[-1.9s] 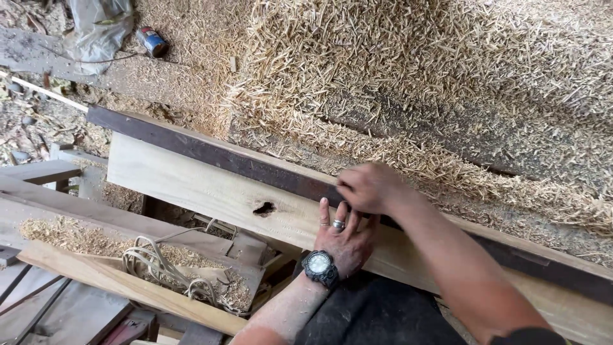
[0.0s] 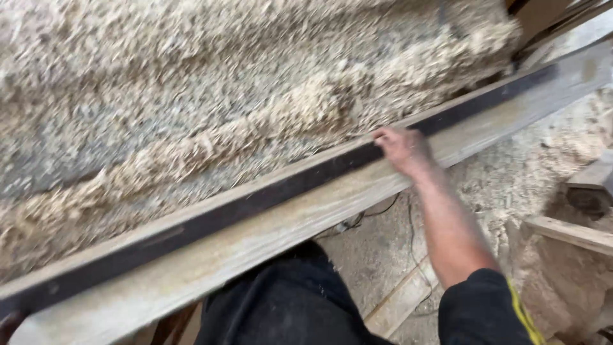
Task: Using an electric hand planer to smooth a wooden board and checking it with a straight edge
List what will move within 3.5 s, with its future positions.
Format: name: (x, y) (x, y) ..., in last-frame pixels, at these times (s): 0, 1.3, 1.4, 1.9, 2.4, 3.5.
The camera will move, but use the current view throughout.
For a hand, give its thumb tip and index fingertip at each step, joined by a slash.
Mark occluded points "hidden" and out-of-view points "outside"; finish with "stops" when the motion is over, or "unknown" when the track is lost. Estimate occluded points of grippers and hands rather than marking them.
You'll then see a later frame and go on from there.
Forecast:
small yellow pencil: (378, 137) (312, 175) (266, 194) (118, 252) (355, 154) (414, 126)
right hand: (376, 144)/(373, 142) (304, 181)/(305, 177) (260, 200)/(263, 195) (115, 259)/(126, 250) (348, 159)/(346, 156) (416, 131)/(409, 130)

